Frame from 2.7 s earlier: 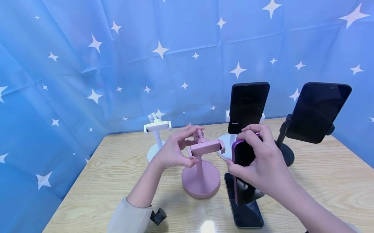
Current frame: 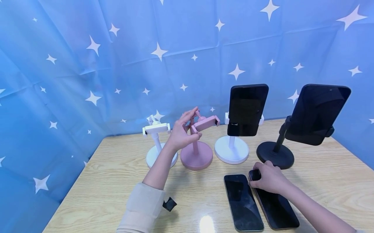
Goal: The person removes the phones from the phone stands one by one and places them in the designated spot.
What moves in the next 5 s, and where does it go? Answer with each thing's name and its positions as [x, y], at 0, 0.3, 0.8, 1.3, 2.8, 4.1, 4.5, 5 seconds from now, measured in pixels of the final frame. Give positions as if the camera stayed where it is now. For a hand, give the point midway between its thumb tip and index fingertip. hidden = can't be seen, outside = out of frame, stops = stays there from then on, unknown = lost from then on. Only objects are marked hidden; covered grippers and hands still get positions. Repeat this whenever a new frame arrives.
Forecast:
left hand: [204, 120] [204, 120] [203, 121] [202, 121] [197, 121] [227, 139] [231, 128] [231, 118]
right hand: [257, 178] [257, 178] [257, 177] [257, 177] [257, 179] [264, 136] [264, 122] [266, 117]

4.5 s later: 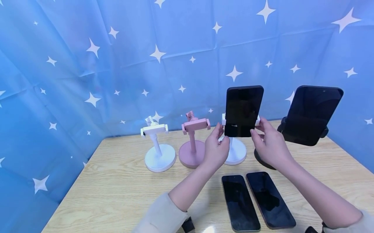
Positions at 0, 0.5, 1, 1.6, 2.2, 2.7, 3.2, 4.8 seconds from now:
large white phone stand: [231, 140] [233, 140] [233, 141] [231, 143] [230, 145] [223, 159] [205, 177] [201, 189]
long black phone: [243, 111] [244, 111] [244, 112] [246, 115] [246, 116] [238, 123] [212, 142] [206, 157]
left hand: [228, 128] [228, 119] [230, 119] [232, 122] [229, 122] [219, 134] [197, 152] unknown
right hand: [260, 123] [262, 118] [261, 120] [263, 125] [264, 127] [258, 136] [234, 150] [227, 163]

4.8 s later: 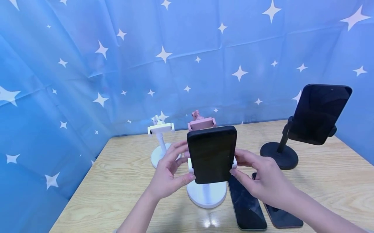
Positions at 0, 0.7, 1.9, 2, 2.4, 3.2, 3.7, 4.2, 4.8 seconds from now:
large white phone stand: [207, 186] [201, 190] [203, 188] [203, 188] [203, 191] [204, 197] [211, 198] [196, 181] [206, 178]
long black phone: [212, 155] [204, 152] [201, 154] [201, 154] [201, 155] [202, 162] [204, 166] [212, 171] [253, 186]
right hand: [233, 161] [192, 141] [200, 139] [200, 139] [199, 141] [201, 154] [198, 151] [210, 154] [240, 161]

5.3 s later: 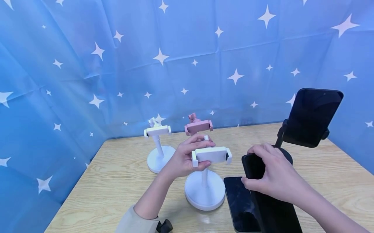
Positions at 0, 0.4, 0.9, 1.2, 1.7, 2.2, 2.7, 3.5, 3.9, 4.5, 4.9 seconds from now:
large white phone stand: [205, 175] [207, 170] [221, 158] [227, 151] [233, 146] [233, 147] [232, 146] [230, 145] stops
long black phone: [271, 199] [285, 207] [298, 208] [306, 208] [310, 208] [311, 208] [312, 208] [309, 206] [308, 205] stops
left hand: [216, 155] [221, 149] [236, 135] [245, 129] [253, 123] [255, 124] [252, 124] [250, 120] stops
right hand: [248, 168] [260, 178] [275, 181] [282, 184] [287, 185] [286, 184] [287, 185] [285, 182] [285, 178] stops

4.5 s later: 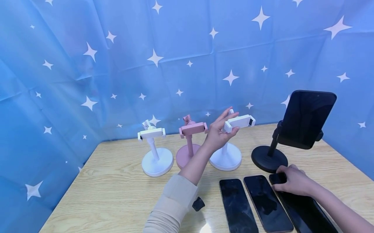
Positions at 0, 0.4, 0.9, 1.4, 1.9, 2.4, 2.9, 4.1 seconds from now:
large white phone stand: [225, 146] [224, 146] [224, 144] [224, 144] [231, 127] stops
black phone stand: [273, 145] [273, 145] [273, 145] [273, 145] [273, 145] [275, 150] [274, 150] [238, 166]
wide black phone: [306, 119] [306, 119] [306, 119] [306, 119] [306, 119] [306, 119] [305, 121] [274, 129]
left hand: [243, 122] [242, 121] [240, 121] [237, 121] [244, 144] [281, 126] [286, 128] [247, 143]
right hand: [280, 180] [280, 180] [280, 181] [281, 180] [292, 173] [322, 131] [320, 132] [292, 148]

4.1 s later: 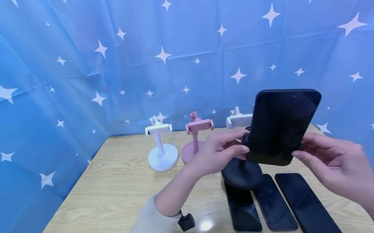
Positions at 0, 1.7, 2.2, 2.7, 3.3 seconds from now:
black phone stand: [243, 163] [200, 189] stops
wide black phone: [282, 127] [218, 159] [211, 155] stops
left hand: [254, 140] [205, 168] [218, 167] [215, 171] [213, 173]
right hand: [299, 147] [240, 156] unknown

